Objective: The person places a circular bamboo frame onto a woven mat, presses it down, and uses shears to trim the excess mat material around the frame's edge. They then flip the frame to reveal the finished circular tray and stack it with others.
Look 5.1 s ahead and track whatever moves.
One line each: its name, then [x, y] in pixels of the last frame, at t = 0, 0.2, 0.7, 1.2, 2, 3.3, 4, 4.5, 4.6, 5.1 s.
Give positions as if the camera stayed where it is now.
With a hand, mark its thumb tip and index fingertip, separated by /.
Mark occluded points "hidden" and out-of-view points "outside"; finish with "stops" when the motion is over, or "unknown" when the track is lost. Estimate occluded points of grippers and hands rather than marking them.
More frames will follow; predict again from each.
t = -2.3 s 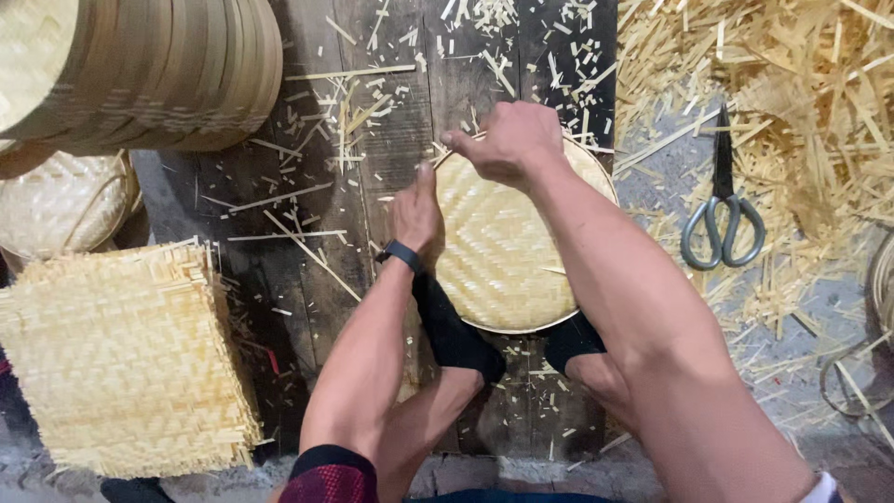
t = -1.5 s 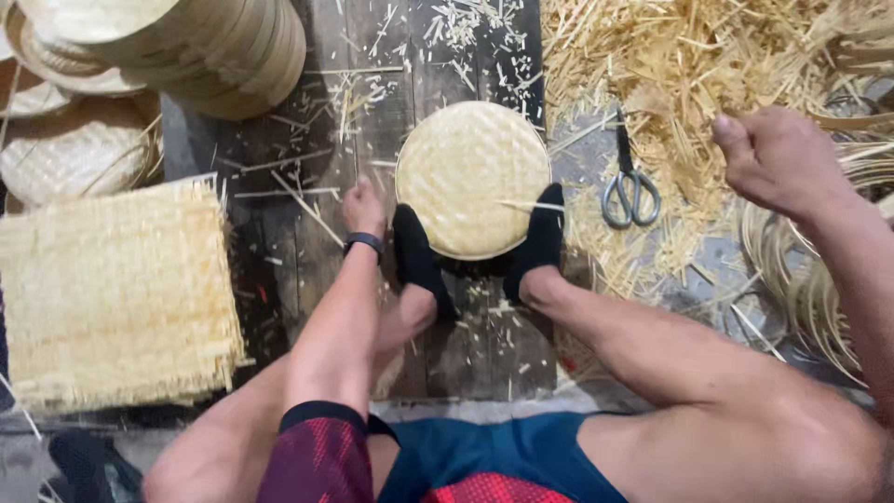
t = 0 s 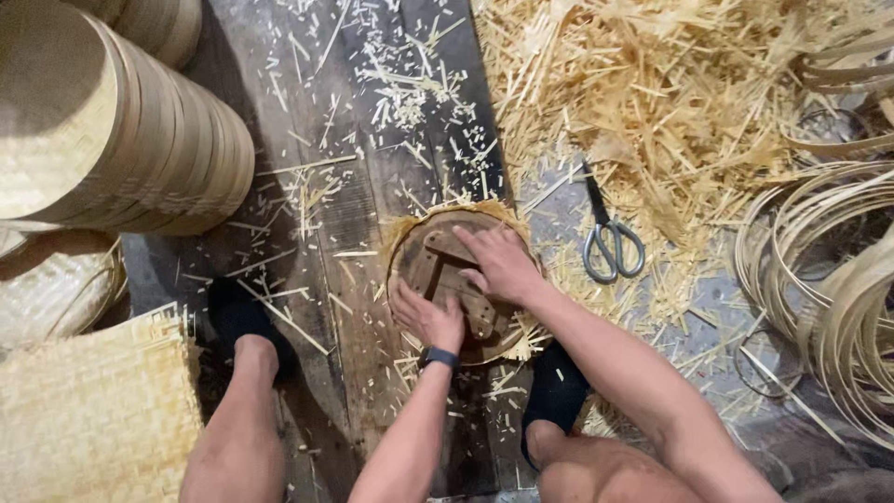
round woven bamboo tray: [464, 285] [464, 294] [466, 301] [446, 302] [441, 308] [450, 278] [451, 281] [452, 285] [450, 287] [453, 293]
round wooden mold with handle frame: [462, 285] [464, 293] [464, 299] [442, 301] [434, 310] [444, 277] [446, 281] [449, 284] [447, 287] [451, 292]
gray-handled metal shears: [605, 226] [605, 226] [597, 222] [592, 265] [498, 273] [544, 274] [557, 261] [530, 245] stops
left hand: [450, 295]/[398, 278] [435, 305]/[404, 273] [486, 277]/[429, 256] [479, 334]/[480, 276] [439, 360]/[479, 325] [492, 296]/[475, 250] [470, 320]/[489, 269] [452, 331]/[489, 291] [452, 330]/[488, 289] [503, 324]/[472, 275]
right hand: [467, 274]/[461, 227] [475, 280]/[466, 236] [595, 243]/[613, 227] [580, 305]/[591, 298] [480, 284]/[501, 308] [548, 292]/[569, 283] [556, 271]/[579, 264] [550, 260]/[566, 237] [547, 250]/[554, 235] [544, 261]/[557, 249]

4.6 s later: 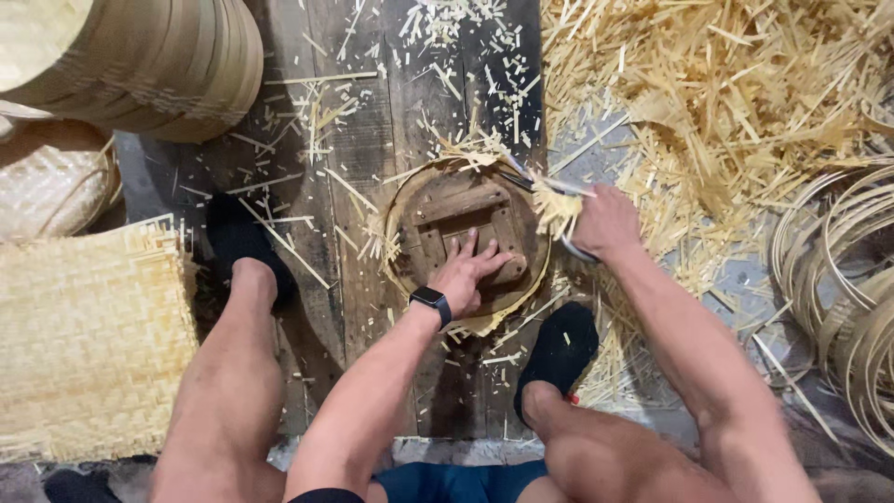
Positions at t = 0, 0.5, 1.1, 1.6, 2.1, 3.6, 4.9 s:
round woven bamboo tray: [467, 243] [470, 249] [466, 253] [464, 252] [468, 256] [463, 261] [461, 260]
round wooden mold with handle frame: [467, 245] [470, 251] [465, 254] [464, 255] [468, 258] [460, 263] [459, 261]
gray-handled metal shears: [556, 200] [557, 206] [571, 214] [567, 212] [569, 217] [567, 225] [561, 224]
left hand: [465, 291]/[511, 253] [521, 292]/[495, 235] [471, 321]/[494, 261] [496, 293]/[473, 231] [509, 296]/[489, 230] [505, 302]/[473, 246] [448, 314]/[484, 272]
right hand: [578, 218]/[589, 202] [572, 228]/[589, 217] [585, 233]/[602, 222] [586, 228]/[604, 218] [587, 235]/[607, 230] [571, 239]/[595, 231] [584, 241]/[591, 227]

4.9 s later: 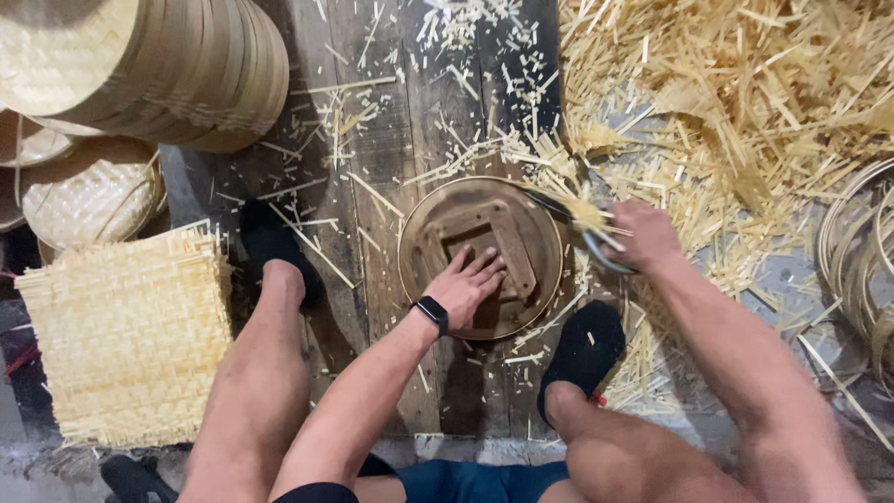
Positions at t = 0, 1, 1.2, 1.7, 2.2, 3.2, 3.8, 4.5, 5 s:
round woven bamboo tray: [481, 258] [488, 257] [484, 256] [481, 259] [489, 259] [489, 259] [492, 258] [496, 235] [498, 242]
round wooden mold with handle frame: [479, 260] [487, 259] [483, 257] [480, 260] [487, 261] [487, 261] [490, 260] [495, 236] [498, 241]
gray-handled metal shears: [583, 221] [683, 194] [680, 291] [685, 211] [660, 217] [671, 213] stops
left hand: [468, 312]/[503, 270] [474, 317]/[511, 273] [476, 308]/[507, 272] [473, 314]/[501, 276] [490, 272]/[489, 274] [479, 150]/[465, 174] [420, 214]/[416, 221] [464, 305]/[453, 306] [469, 300]/[467, 305]
right hand: [609, 237]/[617, 223] [670, 215]/[686, 226] [679, 306]/[697, 309] [659, 229]/[659, 236] [639, 246]/[676, 236] [557, 272]/[566, 274] [567, 280]/[573, 277] [572, 270]/[574, 263] [577, 261]/[588, 252]

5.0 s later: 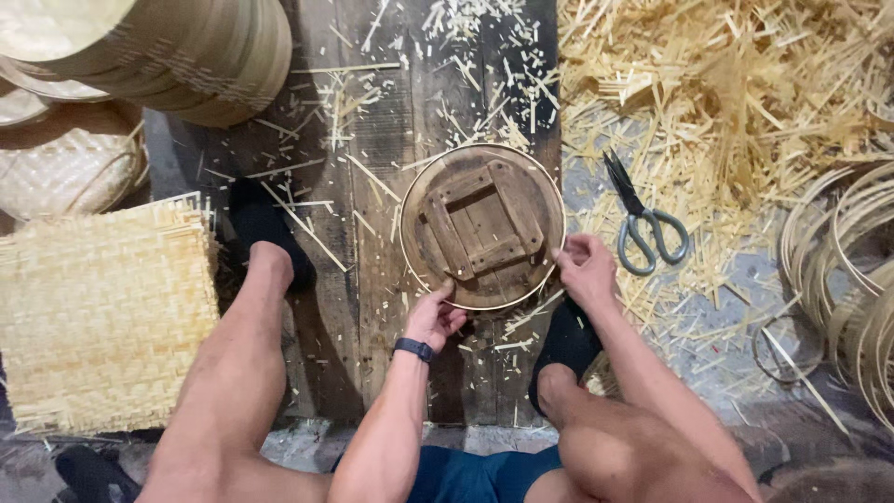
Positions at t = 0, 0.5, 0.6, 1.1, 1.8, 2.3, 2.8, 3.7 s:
round woven bamboo tray: [482, 226] [538, 187] [565, 211] [543, 156] [465, 203] [498, 204] [512, 149] outside
round wooden mold with handle frame: [482, 226] [551, 217] [580, 240] [570, 245] [554, 244] [535, 240] [516, 235] [516, 235]
left hand: [450, 285]/[448, 291] [488, 245]/[474, 217] [499, 241]/[492, 207] [502, 206]/[484, 170] [368, 151]/[376, 158] [564, 283]/[568, 249] [446, 236]/[461, 219] [92, 23]/[100, 5]
right hand: [556, 248]/[566, 240] [605, 187]/[548, 176] [633, 202]/[575, 181] [653, 238]/[607, 211] [582, 253]/[550, 260] [571, 287]/[571, 296] [578, 287]/[578, 294] [579, 275]/[581, 281]

